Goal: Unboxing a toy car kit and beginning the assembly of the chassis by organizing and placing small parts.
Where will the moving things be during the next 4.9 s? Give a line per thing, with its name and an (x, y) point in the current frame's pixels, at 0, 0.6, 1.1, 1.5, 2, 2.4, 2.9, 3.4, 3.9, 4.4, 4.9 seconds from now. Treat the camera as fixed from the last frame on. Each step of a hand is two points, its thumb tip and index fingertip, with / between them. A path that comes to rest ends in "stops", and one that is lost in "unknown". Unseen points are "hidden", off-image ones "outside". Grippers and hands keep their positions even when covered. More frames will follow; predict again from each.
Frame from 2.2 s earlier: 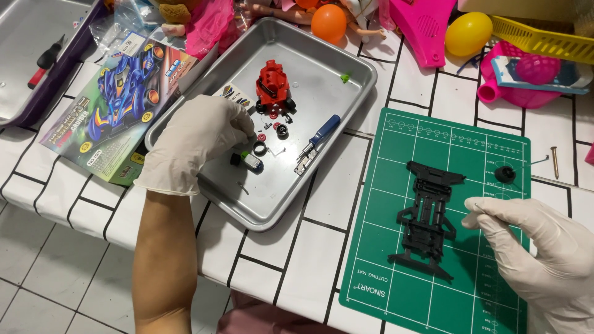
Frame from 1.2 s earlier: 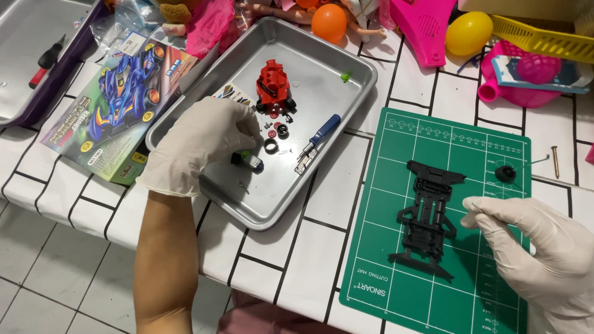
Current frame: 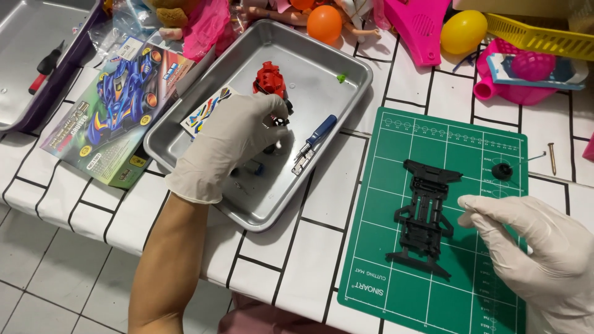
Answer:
black wheel hub: hidden hidden (414, 226) (415, 233) (410, 234) (411, 236) (412, 239) (412, 242) (411, 245) (414, 242) (417, 239)
left hand: (285, 135)/(287, 123) (402, 240)/(423, 214) (408, 244)/(409, 213) (407, 249)/(414, 220) (407, 247)/(417, 226) (409, 245)/(418, 233) (402, 255)/(416, 232) (408, 247)/(421, 245) (406, 267)/(414, 235) (407, 263)/(426, 240) (409, 247)/(418, 226)
right hand: (473, 215)/(467, 198) (454, 222)/(448, 208) (437, 242)/(424, 224) (434, 245)/(423, 226) (433, 253)/(421, 234) (431, 253)/(412, 254) (441, 245)/(428, 230) (427, 256)/(409, 250) (436, 253)/(425, 240) (425, 260)/(410, 253) (432, 248)/(428, 231)

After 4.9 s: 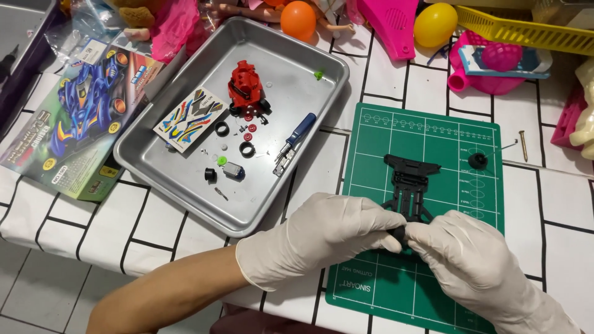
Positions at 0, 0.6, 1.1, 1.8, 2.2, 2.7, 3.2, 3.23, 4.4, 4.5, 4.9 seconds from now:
black wheel hub: (400, 233) (416, 224) (404, 225) (411, 230) (408, 232) hidden hidden hidden hidden hidden hidden
black rubber tire: (247, 149) (247, 149) (250, 145) (398, 227) (400, 232) (400, 236) (402, 233) (401, 234) (402, 242) stops
left hand: (392, 241)/(400, 220) (257, 143)/(254, 130) (249, 154)/(253, 140) (393, 245)/(404, 213) (395, 248)/(406, 215) (393, 250)/(403, 220) (395, 250)/(403, 218) (394, 251)/(403, 220) (395, 253)/(403, 224) (396, 252)/(403, 225) (394, 260)/(402, 226)

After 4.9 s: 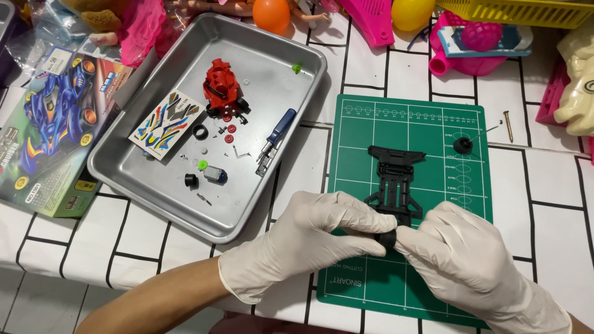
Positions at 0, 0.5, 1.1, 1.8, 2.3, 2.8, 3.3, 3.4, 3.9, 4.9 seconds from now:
black wheel hub: hidden hidden hidden hidden hidden hidden (395, 208) (407, 195) (474, 165) (466, 162)
black rubber tire: (387, 239) (385, 242) (385, 244) (384, 248) (384, 249) (389, 228) (389, 207) (402, 195) (472, 165) (464, 163)
thin metal axle: hidden hidden hidden hidden hidden hidden (412, 207) (428, 194) (483, 161) (486, 154)
left hand: (380, 257)/(386, 222) (381, 261)/(382, 227) (362, 254)/(374, 232) (354, 247)/(365, 232) (371, 266)/(376, 235) (387, 245)/(391, 212) (385, 223)/(389, 191) (383, 220)/(386, 189) (370, 208)/(376, 190) (318, 161)/(320, 151)
right hand: (403, 239)/(396, 228) (401, 238)/(395, 232) (399, 239)/(398, 238) (399, 241)/(395, 240) (398, 240)/(397, 244) (400, 230)/(403, 225) (433, 206)/(434, 200) (451, 191)/(452, 188) (496, 147)/(495, 154) (497, 148)/(500, 144)

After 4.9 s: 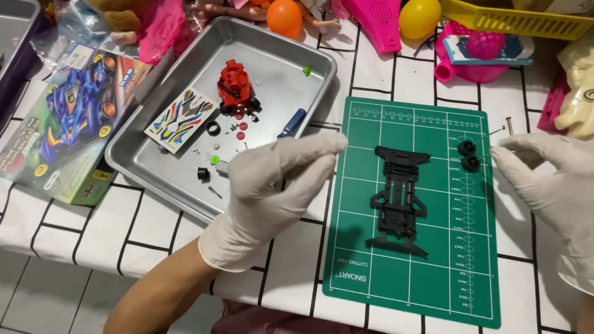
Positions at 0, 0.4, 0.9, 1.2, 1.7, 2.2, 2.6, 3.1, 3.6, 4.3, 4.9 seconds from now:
sticker sheet: (181, 121) (192, 114) (183, 106) (171, 90) (164, 87) (158, 91) (150, 95) stops
red toy car body: (234, 84) (234, 84) (234, 84) (234, 84) (234, 84) (234, 84) (234, 82) (233, 88) (235, 90) (233, 96) (225, 96)
left hand: (328, 153)/(331, 142) (207, 92)/(206, 80) (174, 118)/(195, 92) (158, 96)/(176, 80) (146, 113)/(153, 68) (194, 77)/(184, 67) (230, 113)/(226, 97) (230, 101)/(235, 96) (222, 111)/(232, 94) (221, 98)/(222, 90) (190, 97)/(200, 97)
right hand: (496, 150)/(499, 146) (516, 152)/(530, 113) (468, 185)/(478, 141) (467, 181)/(472, 143) (468, 181)/(469, 143) (460, 184)/(469, 143) (456, 180)/(460, 147) (455, 178)/(459, 147) (455, 179)/(458, 149) (458, 178)/(456, 149) (454, 178)/(442, 158)

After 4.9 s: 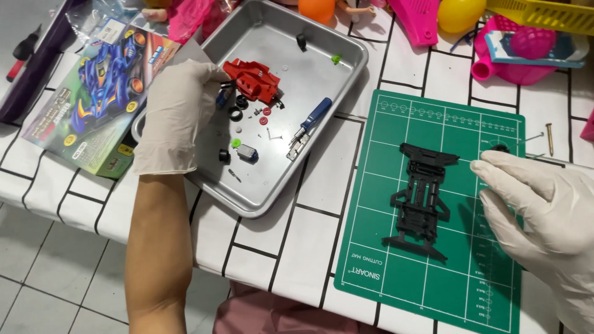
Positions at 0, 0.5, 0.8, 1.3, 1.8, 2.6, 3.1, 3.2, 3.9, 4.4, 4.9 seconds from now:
bent metal contact strip: (274, 136) (274, 136) (290, 144) (329, 162) (364, 181) (420, 212) hidden hidden hidden hidden (417, 224)
left hand: (218, 80)/(227, 80) (252, 124)/(257, 118) (281, 142)/(288, 142) (334, 160)/(341, 147) (394, 231)/(401, 233) (401, 264)/(421, 190) (397, 255)/(419, 189) stops
right hand: (486, 185)/(477, 163) (487, 188)/(478, 164) (486, 186)/(475, 163) (467, 211)/(460, 194) (420, 253)/(395, 246) (435, 222)/(427, 212) (431, 217)/(423, 209) (429, 216)/(420, 211) (427, 209)/(420, 207) (430, 224)/(425, 219) (437, 220)/(434, 205)

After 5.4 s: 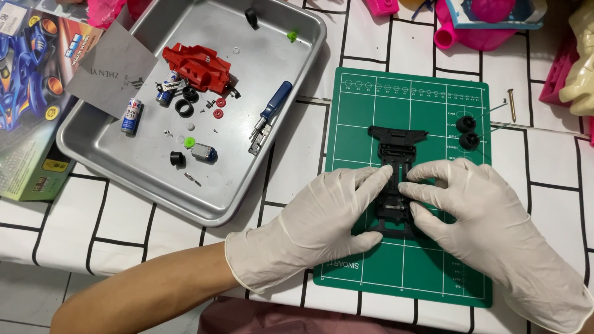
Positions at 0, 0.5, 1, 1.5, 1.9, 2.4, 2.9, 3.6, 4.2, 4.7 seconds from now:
left hand: (379, 238)/(389, 167) (380, 235)/(389, 166) (380, 236)/(388, 166) (381, 238)/(389, 168) (385, 245)/(390, 167) (233, 120)/(234, 100) (156, 139)/(176, 132) (369, 223)/(390, 195) (388, 237)/(408, 196) (400, 219)/(413, 185)
right hand: (414, 208)/(402, 188) (416, 205)/(401, 184) (410, 223)/(392, 208) (411, 214)/(403, 194) (422, 195)/(430, 180) (448, 187)/(447, 184) (440, 190)/(450, 166) (412, 218)/(415, 211) (391, 221)/(393, 211) (413, 208)/(417, 200)

